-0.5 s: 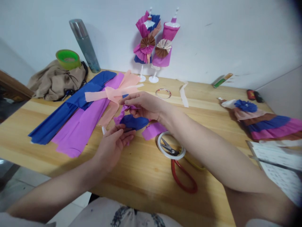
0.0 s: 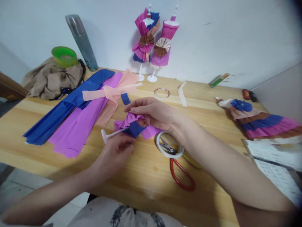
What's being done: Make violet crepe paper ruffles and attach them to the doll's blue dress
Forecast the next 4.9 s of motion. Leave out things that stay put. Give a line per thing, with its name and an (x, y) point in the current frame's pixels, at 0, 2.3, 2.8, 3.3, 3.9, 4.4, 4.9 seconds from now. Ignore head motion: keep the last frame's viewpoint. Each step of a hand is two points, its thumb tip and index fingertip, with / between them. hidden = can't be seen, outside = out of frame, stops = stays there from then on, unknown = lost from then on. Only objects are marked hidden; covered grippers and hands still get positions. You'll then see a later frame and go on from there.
doll mannequin with blue skirt and brown bodice: (137, 129) (139, 135) (137, 134) (137, 135) (137, 134) (139, 132) (137, 134)
pleated violet crepe paper ruffle: (129, 120) (136, 128) (138, 126) (137, 127) (131, 124) (129, 118) (136, 127)
left hand: (132, 143)/(134, 143) (123, 144)/(122, 141) (115, 140)/(118, 135) (131, 138)/(131, 132) (138, 130)/(130, 140) (136, 133)/(126, 145) (136, 134)/(129, 139)
right hand: (129, 113)/(126, 110) (143, 120)/(140, 118) (144, 121)/(142, 118) (142, 121)/(140, 118) (134, 117)/(132, 114) (133, 109)/(134, 106) (140, 118)/(140, 118)

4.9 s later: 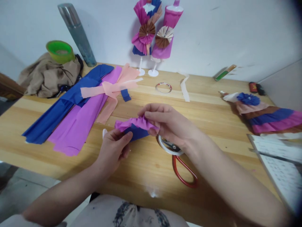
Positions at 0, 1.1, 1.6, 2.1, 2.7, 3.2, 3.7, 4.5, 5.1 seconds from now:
pleated violet crepe paper ruffle: (137, 124) (139, 129) (136, 128) (139, 140) (139, 150) (137, 152) (134, 153) (130, 151) (126, 158)
left hand: (137, 132)/(130, 137) (138, 135)/(134, 142) (136, 136)/(129, 145) (139, 137)/(130, 145) (138, 138)/(130, 144) (129, 132)/(126, 147) (137, 132)/(130, 142) (134, 132)/(125, 144) (135, 132)/(127, 142)
right hand: (142, 115)/(141, 115) (131, 124)/(142, 129) (127, 120)/(141, 125) unknown

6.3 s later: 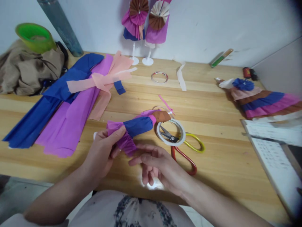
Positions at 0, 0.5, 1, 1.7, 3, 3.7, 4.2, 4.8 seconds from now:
doll mannequin with blue skirt and brown bodice: (137, 126) (135, 127) (129, 127) (130, 126) (128, 124) (141, 113) (135, 111) (132, 115)
pleated violet crepe paper ruffle: (124, 140) (121, 135) (122, 136) (122, 138) (106, 132) (128, 127) (130, 123) (129, 127)
left hand: (128, 125)/(117, 141) (133, 137)/(128, 145) (132, 140)/(131, 147) (132, 147)/(124, 153) (110, 135)/(107, 137) (124, 116)/(121, 115) (122, 117)/(124, 114) (117, 113)/(124, 116)
right hand: (138, 157)/(131, 148) (143, 138)/(138, 142) (131, 131)/(127, 132) (134, 131)/(127, 133) (151, 123)/(138, 109) (154, 94)/(145, 89) (137, 117)/(138, 121) (130, 122)/(129, 122)

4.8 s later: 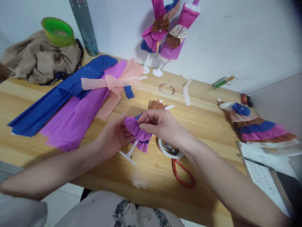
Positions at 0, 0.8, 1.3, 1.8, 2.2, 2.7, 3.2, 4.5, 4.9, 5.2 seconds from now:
doll mannequin with blue skirt and brown bodice: (142, 120) (144, 119) (144, 129) (144, 119) (144, 119) (144, 119) (146, 120) stops
pleated violet crepe paper ruffle: (137, 131) (136, 132) (135, 124) (135, 131) (135, 132) (132, 130) (134, 130) (132, 127) (132, 126) (132, 124)
left hand: (127, 116)/(135, 120) (128, 115)/(132, 119) (126, 118)/(135, 120) (126, 117)/(135, 119) (125, 119)/(133, 119) (126, 120)/(132, 119) (127, 118)/(133, 119) (141, 119)/(139, 123) (144, 127)/(142, 124) (146, 130)/(143, 123)
right hand: (140, 126)/(139, 126) (142, 133)/(145, 132) (141, 119)/(144, 117) (145, 130)/(148, 128) (145, 132)/(148, 129) (153, 135)/(150, 132) (156, 133)/(155, 132) (143, 136)/(136, 134) (146, 136)/(137, 134) (147, 135)/(142, 134)

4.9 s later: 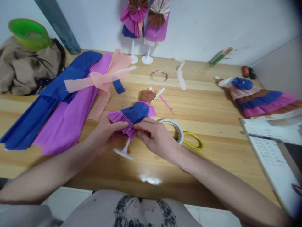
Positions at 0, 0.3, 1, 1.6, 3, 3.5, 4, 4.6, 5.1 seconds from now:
doll mannequin with blue skirt and brown bodice: (136, 113) (137, 113) (137, 113) (136, 113) hidden (156, 86) (152, 66) (144, 66) (148, 63)
pleated violet crepe paper ruffle: (124, 123) (123, 121) (122, 121) (123, 122) hidden (148, 114) (143, 93) (140, 91) (145, 92)
right hand: (140, 131)/(130, 130) (142, 129)/(136, 129) (140, 128)/(134, 133) (140, 129)/(134, 134) (166, 103)/(165, 109) (191, 59)/(168, 66) (153, 47)/(160, 36) (160, 50)/(147, 46) (157, 80)/(156, 81)

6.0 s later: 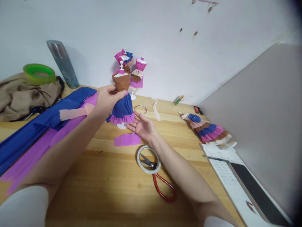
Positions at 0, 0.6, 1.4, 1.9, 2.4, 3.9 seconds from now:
doll mannequin with blue skirt and brown bodice: (123, 102) (121, 101) (120, 104) (127, 108) (125, 108) (121, 104)
pleated violet crepe paper ruffle: (122, 119) (121, 118) (122, 124) (129, 130) (126, 128) (119, 121)
small flat violet crepe paper piece: (128, 140) (128, 140) (128, 140) (128, 140) (128, 140) (137, 132)
left hand: (129, 91)/(126, 89) (127, 90)/(125, 88) (127, 96)/(126, 86) (132, 97)/(132, 92) (133, 97)/(129, 89) (129, 102)/(128, 94)
right hand: (135, 115)/(134, 112) (131, 125)/(133, 115) (135, 126)/(135, 122) (135, 127)/(134, 120) (134, 129)/(135, 119) (148, 135)/(144, 135)

